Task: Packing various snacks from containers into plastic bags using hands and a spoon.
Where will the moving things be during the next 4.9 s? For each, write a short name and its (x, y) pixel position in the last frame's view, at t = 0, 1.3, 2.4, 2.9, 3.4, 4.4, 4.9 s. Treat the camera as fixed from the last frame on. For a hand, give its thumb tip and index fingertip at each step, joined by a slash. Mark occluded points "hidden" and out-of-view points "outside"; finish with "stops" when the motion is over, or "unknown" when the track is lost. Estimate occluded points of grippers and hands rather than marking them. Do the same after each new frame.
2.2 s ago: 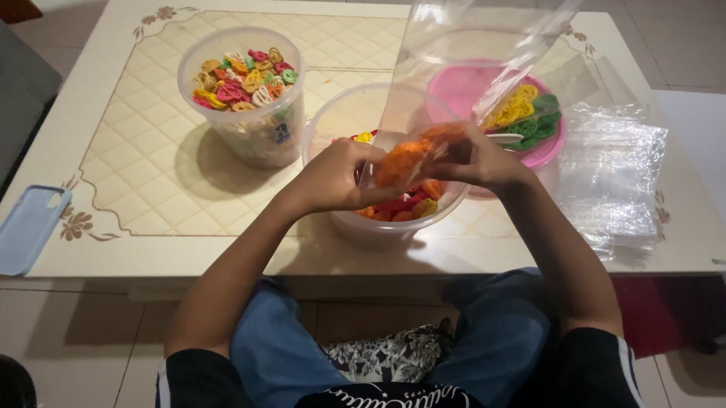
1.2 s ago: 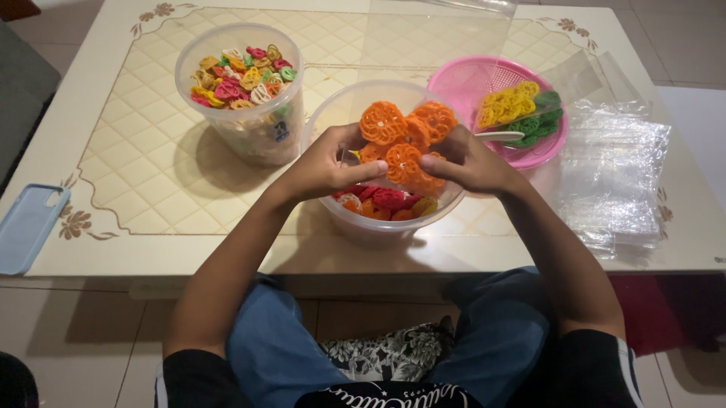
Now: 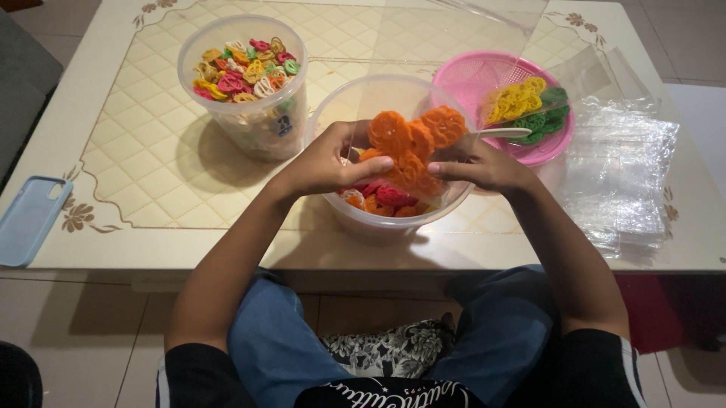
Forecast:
clear plastic bag of orange crackers: (420, 125) (400, 131) (411, 140) (414, 134) (425, 138) (418, 128) (425, 112)
left hand: (395, 164)/(401, 150) (396, 160)/(401, 160) (402, 171)/(400, 160) (394, 154)/(391, 138) (401, 183)/(398, 166) (401, 141)/(387, 160) (406, 157)/(378, 173)
right hand: (414, 164)/(418, 171) (419, 147)/(421, 168) (420, 181)/(433, 185) (415, 176)/(414, 168) (424, 173)/(418, 147) (422, 165)/(420, 157) (413, 160)/(402, 136)

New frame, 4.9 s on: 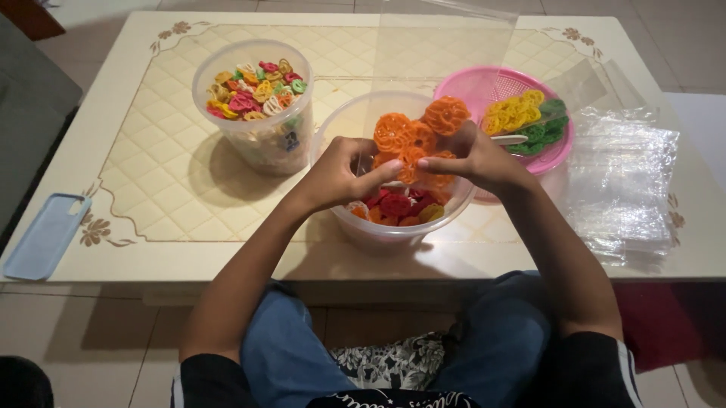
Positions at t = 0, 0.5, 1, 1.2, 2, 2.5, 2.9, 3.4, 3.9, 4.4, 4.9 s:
clear plastic bag of orange crackers: (420, 125) (411, 113) (409, 122) (409, 125) (413, 129) (413, 135) (406, 142) (405, 145) (404, 147) (405, 144) (410, 145)
left hand: (403, 167)/(377, 183) (397, 159)/(406, 140) (390, 159)/(397, 150) (395, 168)/(402, 157) (394, 170)/(400, 163) (396, 173)/(397, 168) (406, 192)/(380, 192) (410, 198)/(374, 201) (406, 200)/(371, 197) (402, 189)/(387, 185) (404, 181)/(389, 192)
right hand: (410, 170)/(399, 148) (412, 144)/(415, 114) (411, 174)/(410, 107) (416, 170)/(415, 98) (404, 163)/(436, 144) (407, 185)/(420, 171) (403, 183)/(424, 169) (408, 187)/(417, 153) (409, 186)/(411, 159) (412, 173)/(410, 151) (423, 164)/(428, 164)

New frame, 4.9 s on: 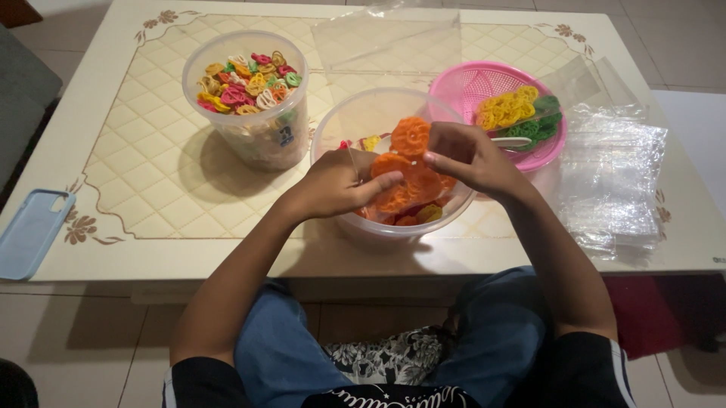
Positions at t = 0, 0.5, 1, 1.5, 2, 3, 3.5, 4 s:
clear plastic bag of orange crackers: (403, 142) (403, 145) (404, 152) (401, 150) (398, 151) (403, 160) (400, 176) (403, 150)
left hand: (397, 178)/(382, 189) (396, 173)/(409, 155) (389, 171)/(403, 159) (398, 179)/(402, 152) (396, 181)/(400, 152) (397, 188)/(397, 170) (404, 203)/(394, 185) (391, 169)/(388, 162)
right hand: (415, 161)/(420, 161) (404, 168)/(412, 167) (404, 171)/(405, 164) (412, 183)/(413, 136) (410, 179)/(414, 136) (420, 176)/(420, 152) (411, 201)/(409, 189) (411, 173)/(416, 180)

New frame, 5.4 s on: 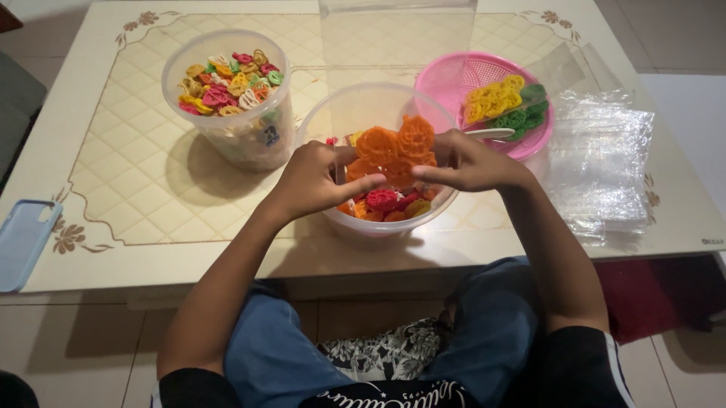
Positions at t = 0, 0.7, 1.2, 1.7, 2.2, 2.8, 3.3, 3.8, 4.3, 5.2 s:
clear plastic bag of orange crackers: (396, 131) (406, 153) (395, 170) (395, 174) (395, 172) (395, 172) (389, 152) stops
left hand: (378, 182)/(366, 174) (380, 198)/(362, 186) (382, 196)/(371, 187) (386, 205)/(366, 191) (385, 197)/(379, 186) (384, 191)/(379, 180) (380, 202)/(369, 181) (382, 204)/(370, 171) (379, 192)/(376, 174) (376, 196)/(359, 186)
right hand: (401, 184)/(426, 187) (397, 201)/(417, 199) (399, 199)/(421, 198) (393, 207)/(421, 201) (406, 199)/(402, 181) (406, 193)/(397, 171) (409, 159)/(415, 164) (399, 180)/(389, 144) (408, 180)/(412, 171) (409, 169)/(400, 142)

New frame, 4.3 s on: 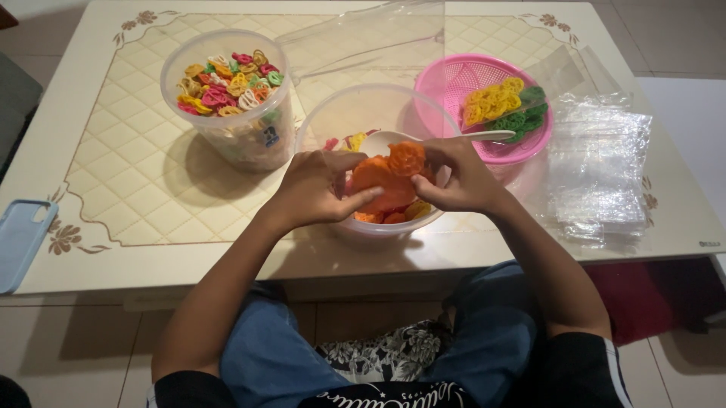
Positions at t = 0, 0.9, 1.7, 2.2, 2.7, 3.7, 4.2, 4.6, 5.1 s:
clear plastic bag of orange crackers: (383, 152) (385, 151) (378, 140) (377, 140) (377, 137) (405, 153) (409, 143) (401, 144) (401, 169)
left hand: (376, 192)/(373, 175) (373, 196)/(356, 187) (368, 175)/(366, 150) (370, 175)/(369, 155) (370, 174)/(361, 152) (382, 186)/(372, 158) (384, 180)/(368, 165) (371, 170)/(348, 171) (381, 193)/(353, 195)
right hand: (405, 181)/(409, 172) (406, 170)/(397, 142) (406, 151)/(409, 136) (405, 156)/(411, 130) (407, 147)/(418, 121) (405, 177)/(399, 147) (406, 171)/(405, 136) (393, 171)/(397, 155) (404, 192)/(424, 188)

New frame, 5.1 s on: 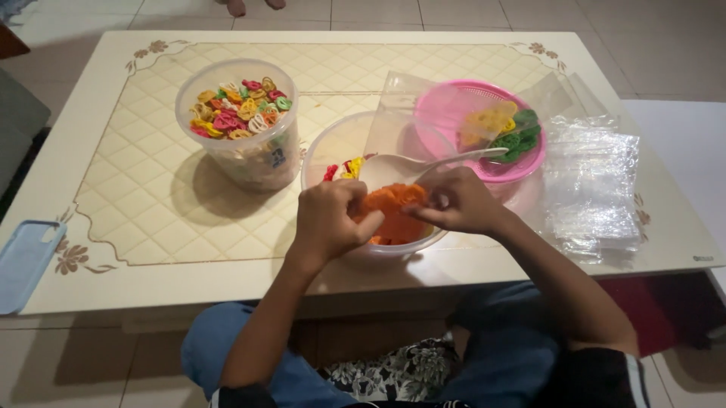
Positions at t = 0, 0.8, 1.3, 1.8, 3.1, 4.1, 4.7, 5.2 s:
clear plastic bag of orange crackers: (402, 190) (393, 171) (393, 173) (396, 182) (391, 178) (396, 183) (401, 199) (425, 220)
left hand: (382, 214)/(355, 216) (389, 210)/(358, 215) (392, 214)/(360, 219) (377, 218)/(365, 211) (386, 219)/(355, 226) (388, 216)/(379, 186) (393, 219)/(383, 198) (398, 228)/(371, 190)
right hand: (405, 213)/(424, 209) (402, 199)/(424, 199) (409, 191)/(432, 201) (409, 204)/(423, 200) (412, 203)/(430, 206) (406, 211)/(415, 194) (401, 219)/(398, 195) (402, 217)/(387, 198)

